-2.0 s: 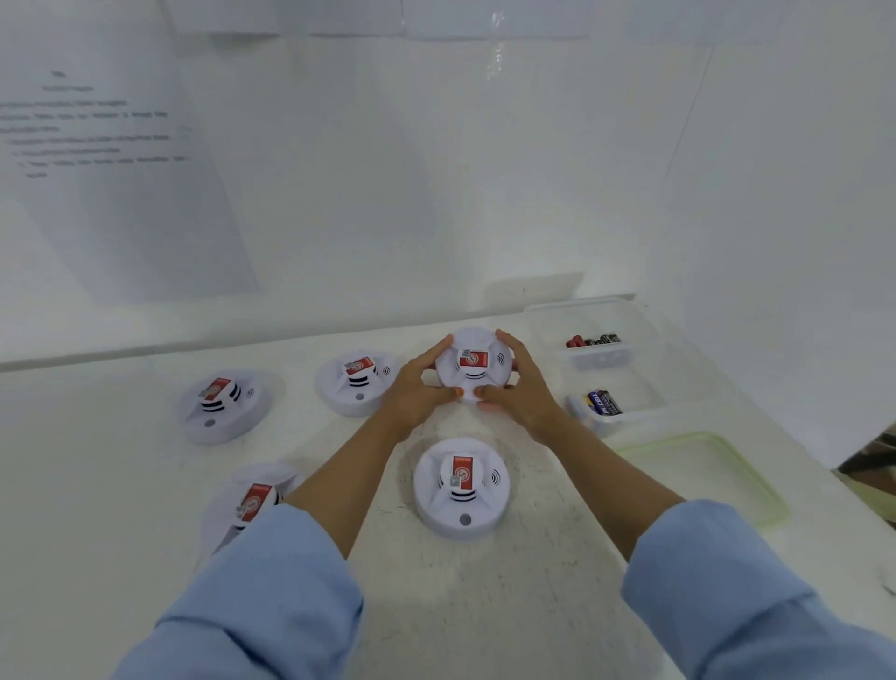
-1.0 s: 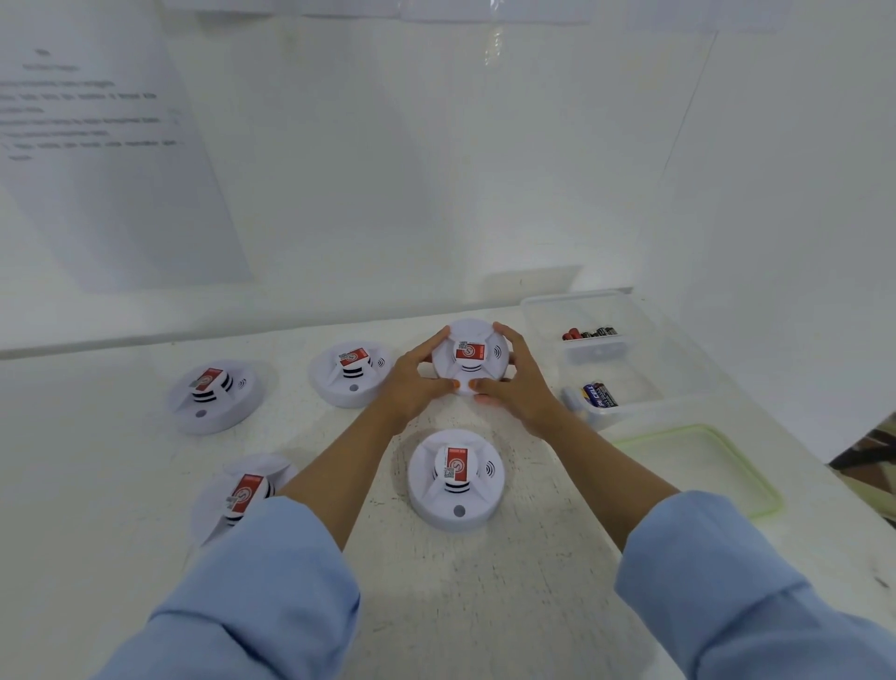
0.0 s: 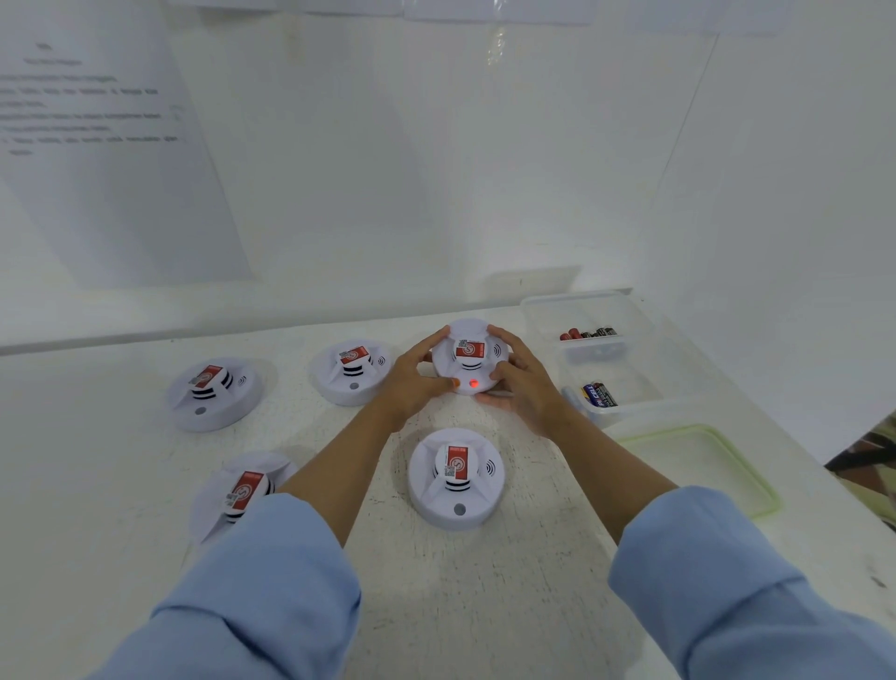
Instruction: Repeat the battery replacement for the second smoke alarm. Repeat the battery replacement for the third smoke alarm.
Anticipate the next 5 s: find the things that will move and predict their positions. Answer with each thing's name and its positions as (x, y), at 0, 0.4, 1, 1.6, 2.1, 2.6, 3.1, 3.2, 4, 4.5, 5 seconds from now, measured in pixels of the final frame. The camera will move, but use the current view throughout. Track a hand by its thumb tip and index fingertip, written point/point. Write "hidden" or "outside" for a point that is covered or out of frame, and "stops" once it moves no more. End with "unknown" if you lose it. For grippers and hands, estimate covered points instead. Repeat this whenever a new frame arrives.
white round smoke alarm: (353, 372) (353, 372) (353, 372) (353, 372) (353, 372) (353, 372) (353, 372) (353, 372) (353, 372) (350, 366) (457, 304)
left hand: (457, 383)/(448, 330) (458, 382)/(448, 330) (457, 382)/(447, 330) (457, 381)/(448, 329) (458, 382)/(448, 329) (458, 381)/(449, 329) (463, 381)/(447, 331) (466, 385)/(450, 337) (347, 406)/(319, 340) (354, 402)/(345, 354) (464, 349)/(447, 291)
right hand: (492, 375)/(485, 332) (491, 372)/(485, 332) (492, 371)/(485, 331) (491, 372)/(484, 331) (492, 373)/(485, 331) (493, 374)/(485, 331) (496, 364)/(486, 328) (497, 357)/(488, 331) (373, 392)/(393, 334) (365, 398)/(380, 345) (470, 345)/(473, 283)

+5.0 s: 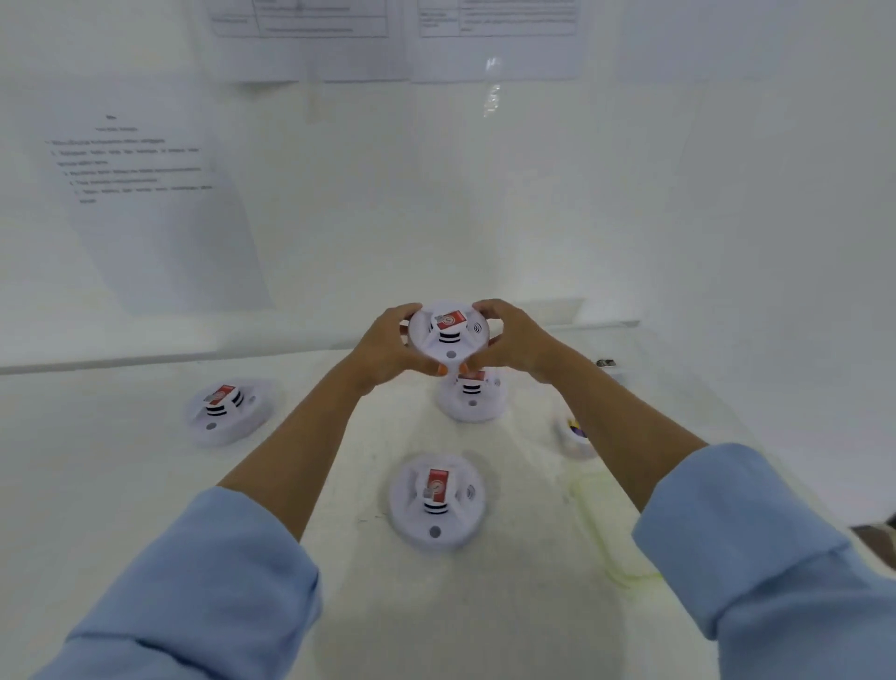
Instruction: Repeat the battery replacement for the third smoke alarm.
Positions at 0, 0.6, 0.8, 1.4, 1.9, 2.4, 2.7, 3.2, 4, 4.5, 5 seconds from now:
white round smoke alarm: (448, 332) (596, 340) (604, 332) (623, 322) (625, 330) (634, 329) (630, 331) stops
left hand: (454, 375)/(440, 320) (605, 386)/(555, 305) (615, 377)/(569, 304) (628, 378)/(580, 289) (641, 380)/(588, 293) (642, 379)/(596, 296) (646, 380)/(600, 299) (646, 375)/(597, 302) (635, 380)/(592, 302) (645, 377)/(593, 301) (643, 375)/(597, 305)
right hand: (462, 372)/(469, 313) (607, 379)/(599, 314) (624, 338)/(609, 295) (633, 322)/(623, 309) (628, 334)/(628, 312) (634, 358)/(622, 293) (634, 357)/(611, 298) (623, 360)/(604, 299) (628, 362)/(604, 301) (629, 366)/(607, 308) (629, 368)/(601, 309)

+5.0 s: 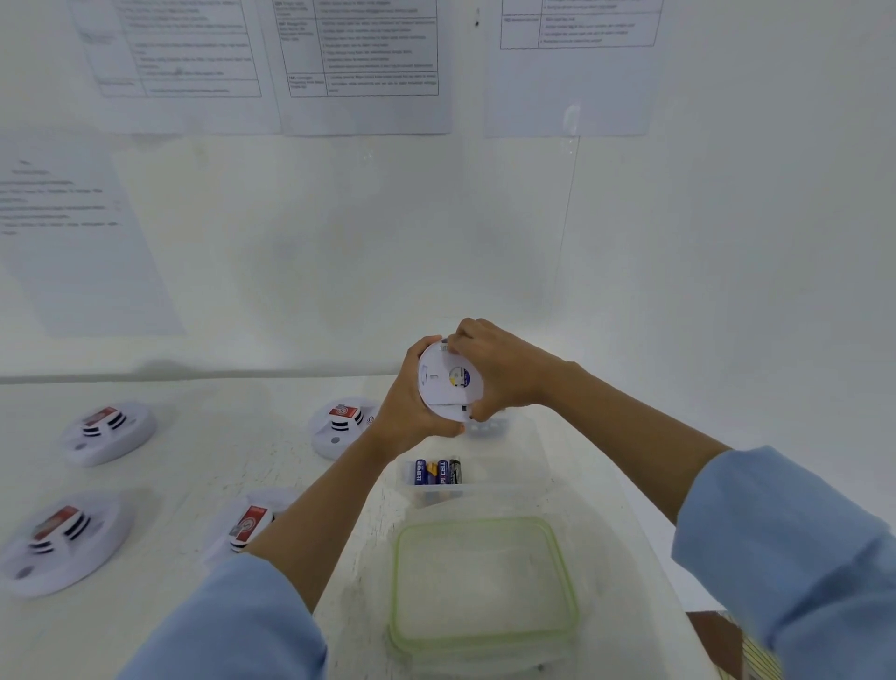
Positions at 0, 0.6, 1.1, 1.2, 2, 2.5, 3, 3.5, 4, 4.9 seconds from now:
white round smoke alarm: (458, 380) (458, 377) (455, 372) (455, 373) (452, 376) (437, 373) (416, 424) (389, 469) (408, 437) (427, 397)
white mounting plate: (458, 377) (459, 376) (457, 369) (458, 370) (459, 377) (468, 372) (479, 453) (476, 570) (479, 585) (479, 585)
blue and yellow AA battery: hidden hidden hidden hidden hidden hidden (431, 418) (406, 467) (425, 440) (440, 395)
blue and yellow AA battery: hidden hidden hidden hidden hidden hidden (444, 410) (422, 467) (439, 440) (453, 390)
left hand: (471, 424)/(448, 349) (469, 427)/(449, 348) (459, 421)/(447, 340) (460, 423)/(448, 340) (463, 424)/(444, 344) (449, 424)/(425, 340) (433, 492)/(403, 384) (402, 546)/(375, 422) (424, 515)/(399, 396) (438, 453)/(420, 367)
right hand: (469, 415)/(453, 353) (469, 407)/(450, 349) (460, 398)/(447, 340) (460, 400)/(448, 340) (474, 410)/(460, 354) (475, 407)/(468, 344) (489, 500)/(475, 427) (489, 619)/(472, 542) (421, 467)/(409, 412) (447, 427)/(452, 422)

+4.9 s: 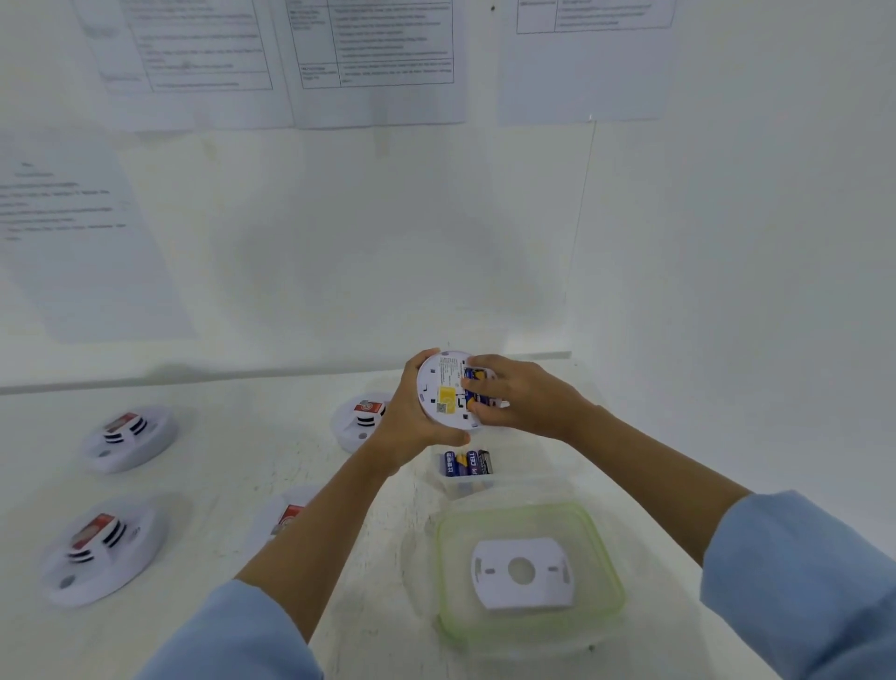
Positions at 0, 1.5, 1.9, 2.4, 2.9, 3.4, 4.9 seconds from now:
white round smoke alarm: (456, 390) (469, 378) stops
blue and yellow AA battery: (469, 387) (481, 378) stops
blue and yellow AA battery: (482, 381) (494, 385) (496, 387) (497, 387) (501, 386) (497, 382) (494, 386)
left hand: (472, 444)/(446, 360) (482, 431)/(458, 349) (484, 434)/(461, 352) (485, 433)/(461, 349) (482, 437)/(464, 353) (480, 431)/(461, 353) (480, 435)/(459, 358)
right hand: (479, 419)/(482, 413) (497, 420)/(494, 397) (485, 397)/(478, 372) (501, 422)/(496, 393) (489, 399)/(487, 368) (483, 390)/(474, 345) (487, 398)/(477, 359)

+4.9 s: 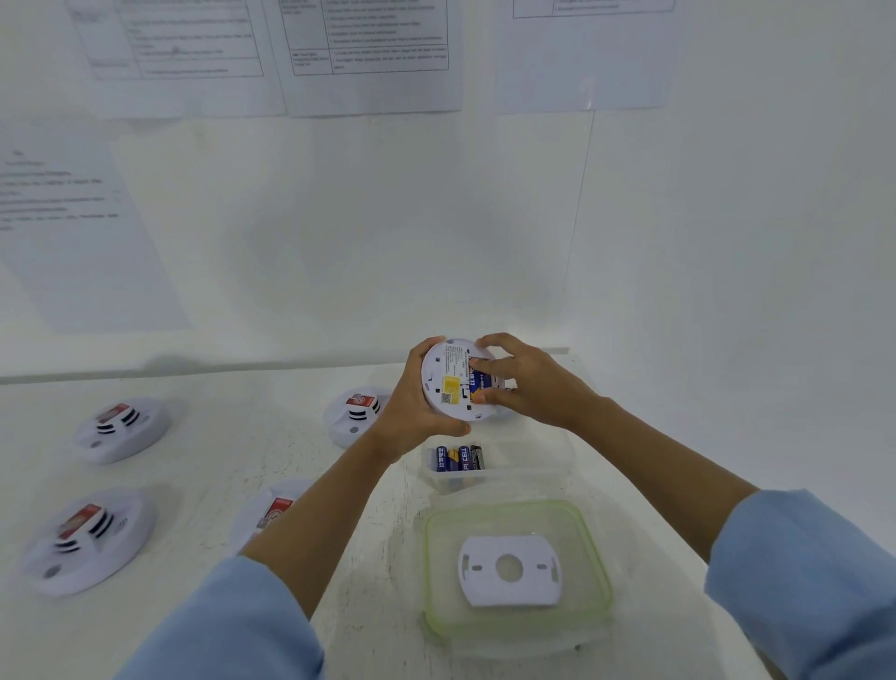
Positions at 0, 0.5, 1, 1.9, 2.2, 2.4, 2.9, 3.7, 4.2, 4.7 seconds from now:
white round smoke alarm: (462, 379) (461, 378) (461, 376) (453, 371) (452, 378) (454, 382) (454, 383) (434, 377) (435, 377) (448, 377)
blue and yellow AA battery: (475, 379) (474, 378) (475, 376) (468, 375) (467, 380) (469, 385) (470, 387) (502, 434) (486, 455) (486, 455)
blue and yellow AA battery: (486, 380) hidden hidden (481, 378) (480, 378) (481, 383) (481, 386) (456, 377) (457, 377) (473, 378)
left hand: (471, 430)/(451, 352) (471, 430)/(452, 351) (472, 428)/(450, 348) (463, 422)/(440, 340) (462, 429)/(441, 347) (463, 437)/(441, 349) (466, 438)/(441, 350) (445, 432)/(420, 344) (445, 432)/(420, 344) (460, 436)/(434, 344)
right hand: (479, 392)/(469, 353) (514, 418)/(504, 400) (499, 409)/(490, 387) (469, 396)/(463, 360) (464, 405)/(462, 366) (467, 410)/(470, 370) (467, 411)/(462, 368) (507, 466)/(502, 425) (494, 378)/(488, 373) (473, 373)/(474, 357)

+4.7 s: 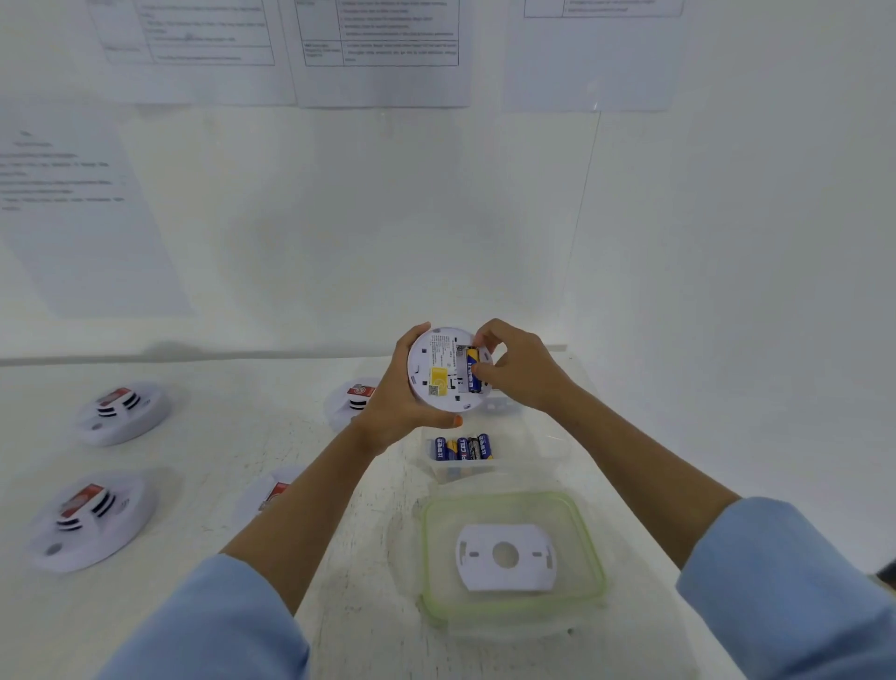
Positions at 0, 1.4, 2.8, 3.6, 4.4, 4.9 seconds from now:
white round smoke alarm: (449, 369) (435, 367) (422, 339) (436, 369) (445, 353) (431, 339)
blue and yellow AA battery: (475, 370) (503, 449) stops
red and black AA battery: hidden (482, 385) (468, 362) (451, 372) (457, 353) (442, 336)
left hand: (461, 427)/(437, 337) (448, 423)/(422, 335) (431, 387)/(410, 312) (444, 425)/(431, 337) (453, 410)/(437, 325) (441, 387)/(424, 315)
right hand: (475, 365)/(476, 350) (495, 449)/(506, 436) (461, 374)/(468, 363) (451, 377)/(448, 357) (455, 366)/(451, 311) (462, 390)/(481, 373)

